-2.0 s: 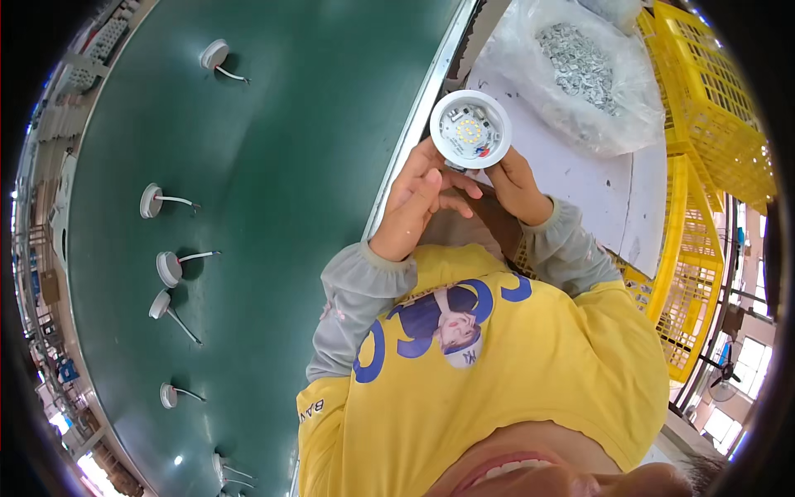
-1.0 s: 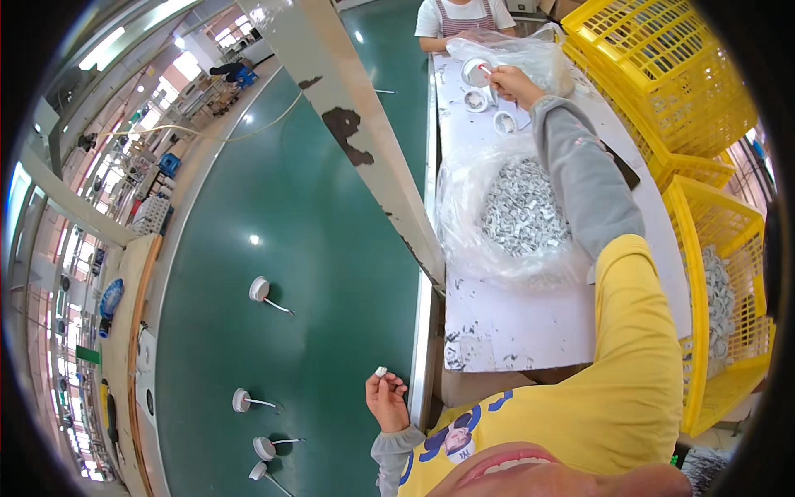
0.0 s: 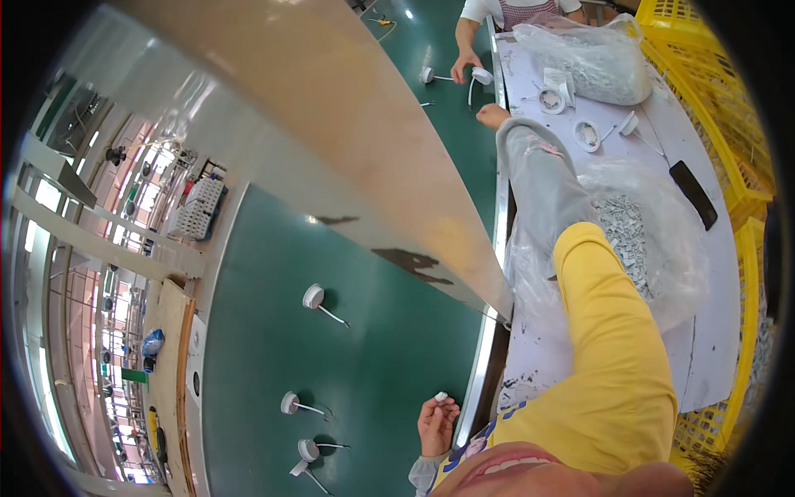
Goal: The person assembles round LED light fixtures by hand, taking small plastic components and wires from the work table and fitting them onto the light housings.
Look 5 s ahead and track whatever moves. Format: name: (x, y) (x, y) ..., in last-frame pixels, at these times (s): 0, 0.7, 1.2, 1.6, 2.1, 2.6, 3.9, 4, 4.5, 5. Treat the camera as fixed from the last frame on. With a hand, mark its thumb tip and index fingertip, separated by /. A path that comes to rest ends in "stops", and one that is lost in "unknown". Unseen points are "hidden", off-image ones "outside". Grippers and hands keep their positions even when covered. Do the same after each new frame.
round white LED light housing with wire: (313, 296) (313, 296) (313, 296) (317, 294) (309, 397) (379, 460) (394, 462) (387, 468) (402, 460) (380, 472)
left hand: (438, 409)/(441, 399) (447, 397)/(448, 388) (450, 412)/(450, 403) (447, 415)/(449, 405) (461, 413)/(463, 402) (386, 450)/(402, 404) (394, 453)/(398, 407) (434, 465)/(393, 414) (407, 454)/(411, 423) (387, 439)/(401, 424)
right hand: (474, 116)/(479, 117) (497, 428)/(478, 423) (344, 307)/(336, 299) (335, 298)/(325, 297) (361, 362)/(352, 337) (413, 428)/(408, 414) (420, 422)/(417, 414) (419, 430)/(415, 424) (419, 414)/(423, 415) (429, 451)/(401, 428)

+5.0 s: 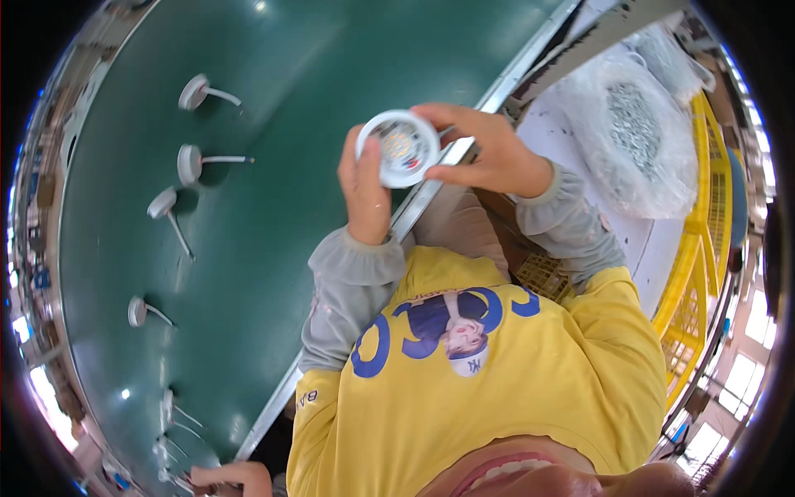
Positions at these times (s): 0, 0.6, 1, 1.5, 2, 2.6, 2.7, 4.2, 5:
round white LED light housing with wire: (397, 149) (385, 157) (387, 157) (384, 162) (381, 166) (381, 171) (377, 172) (416, 208) (427, 206)
left hand: (366, 139)/(389, 129) (340, 174)/(370, 127) (350, 171)/(372, 131) (365, 171)/(357, 135) (396, 178)/(356, 140) (374, 173)/(357, 143) (375, 171)/(361, 142) (413, 194)/(417, 186) (420, 202)/(427, 186)
right hand: (434, 173)/(415, 115) (423, 178)/(410, 126) (424, 172)/(398, 139) (414, 171)/(398, 146) (410, 178)/(401, 151) (420, 190)/(400, 155) (436, 187)/(418, 150) (614, 139)/(616, 134) (615, 125)/(617, 125)

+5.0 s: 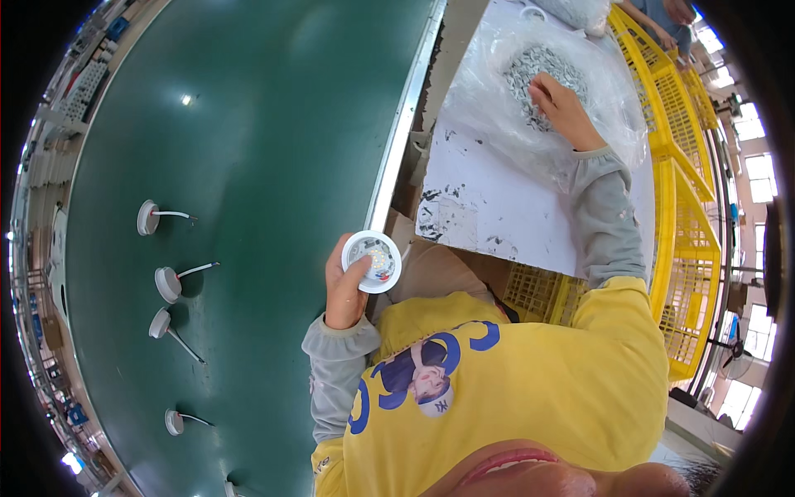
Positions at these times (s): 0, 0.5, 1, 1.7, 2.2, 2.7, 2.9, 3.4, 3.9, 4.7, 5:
round white LED light housing with wire: (371, 261) (371, 257) (351, 267) (364, 276) (366, 277) (372, 273) (370, 271) (367, 276) (374, 283) (365, 288) (358, 289)
small white plastic clip: hidden hidden (421, 208) (364, 232) hidden hidden hidden (363, 241) hidden hidden hidden
left hand: (366, 258)/(368, 240) (364, 257)/(362, 233) (348, 256)/(349, 240) (362, 266)/(357, 250) (365, 269)/(360, 255) (358, 265)/(351, 246) (360, 265)/(352, 247) (362, 270)/(363, 260) (366, 275)/(362, 255) (360, 281)/(355, 268) (358, 278)/(350, 270)
right hand: (533, 93)/(536, 91) (547, 99)/(546, 91) (445, 206)/(429, 189) (382, 233)/(371, 225) (372, 244)/(361, 242) (367, 234)/(362, 233) (366, 232)/(362, 232) (373, 240)/(363, 238) (372, 252)/(364, 248) (369, 256)/(355, 254) (366, 274)/(345, 256)

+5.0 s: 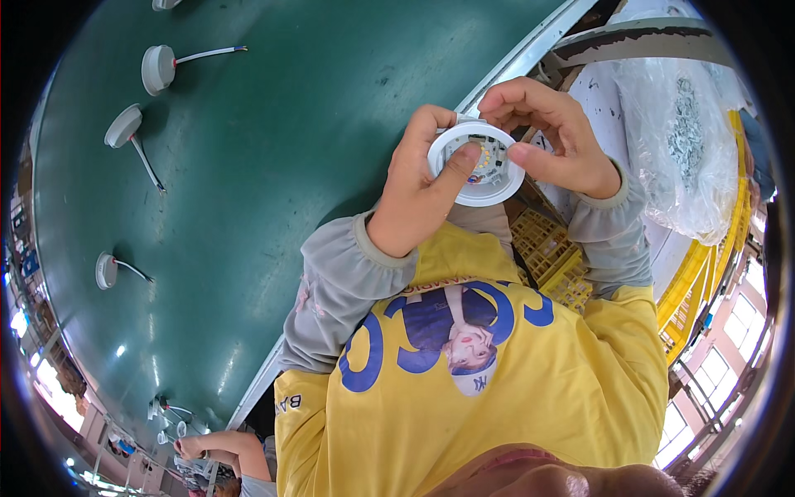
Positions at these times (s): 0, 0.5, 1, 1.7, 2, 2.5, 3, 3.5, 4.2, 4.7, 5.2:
round white LED light housing with wire: (476, 163) (469, 160) (464, 164) (457, 163) (456, 167) (450, 167) (446, 168) (441, 170) (441, 186) (441, 200) (438, 197)
left hand: (479, 149)/(467, 134) (471, 147)/(460, 131) (468, 148)/(458, 131) (457, 148)/(450, 134) (458, 152)/(448, 135) (452, 153)/(444, 135) (445, 153)/(440, 139) (441, 154)/(433, 142) (442, 169)/(437, 144) (445, 183)/(439, 160) (441, 183)/(432, 162)
right hand: (512, 150)/(490, 112) (493, 154)/(479, 118) (494, 154)/(471, 123) (481, 157)/(460, 120) (473, 162)/(465, 139) (464, 153)/(463, 139) (456, 155)/(464, 139) (448, 158)/(455, 144) (462, 153)/(450, 154) (467, 162)/(458, 168) (462, 162)/(448, 166)

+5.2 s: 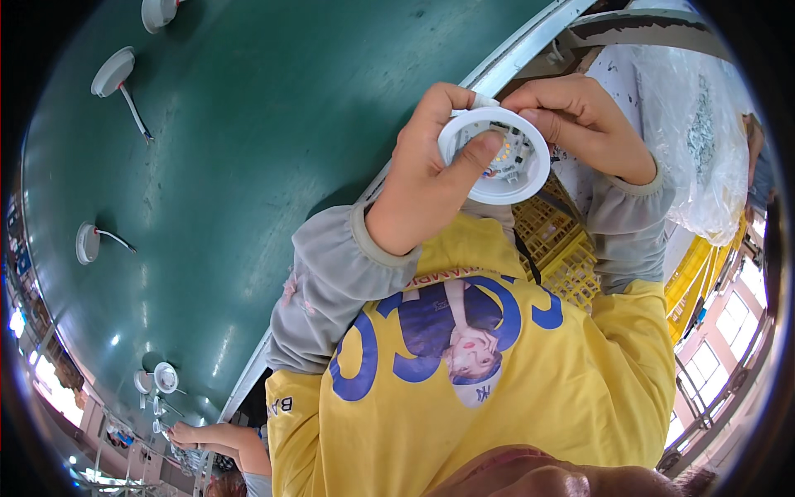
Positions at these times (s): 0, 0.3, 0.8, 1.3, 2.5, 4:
round white LED light housing with wire: (493, 155) (485, 150) (482, 144) (484, 148) (480, 151) (468, 158)
left hand: (500, 140)/(487, 118) (488, 132)/(479, 117) (481, 128)/(470, 114) unknown
right hand: (523, 120)/(503, 124) (517, 119)/(498, 118) (497, 132)/(496, 115) (492, 136)/(495, 118) (477, 139)/(492, 122) (479, 148)/(482, 135)

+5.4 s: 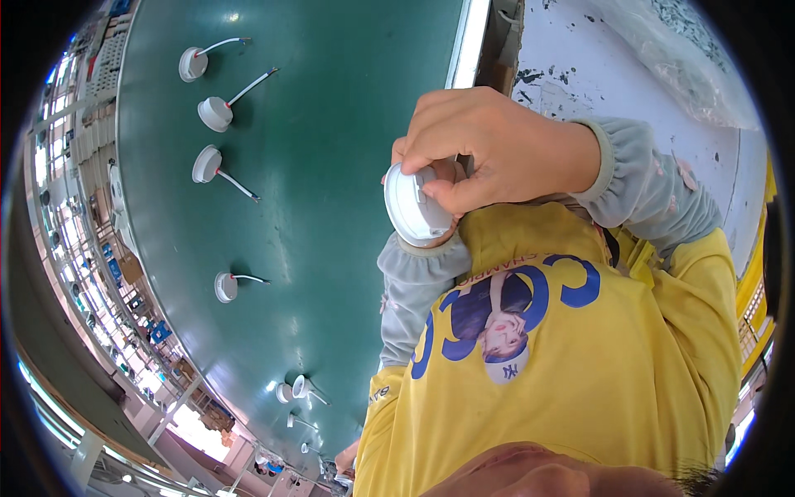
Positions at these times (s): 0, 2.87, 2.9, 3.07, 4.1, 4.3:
round white LED light housing with wire: (419, 203) (276, 350) stops
round white LED light housing with wire: (215, 114) (215, 114) (215, 114) (237, 22) (228, 261) (202, 136)
left hand: (384, 161)/(411, 156) (333, 116)/(332, 116) (337, 104)/(340, 103) (337, 89)/(346, 88) (317, 68)/(325, 65) (303, 63)/(320, 42)
right hand: (440, 183)/(412, 167) outside outside outside outside outside/(342, 2)

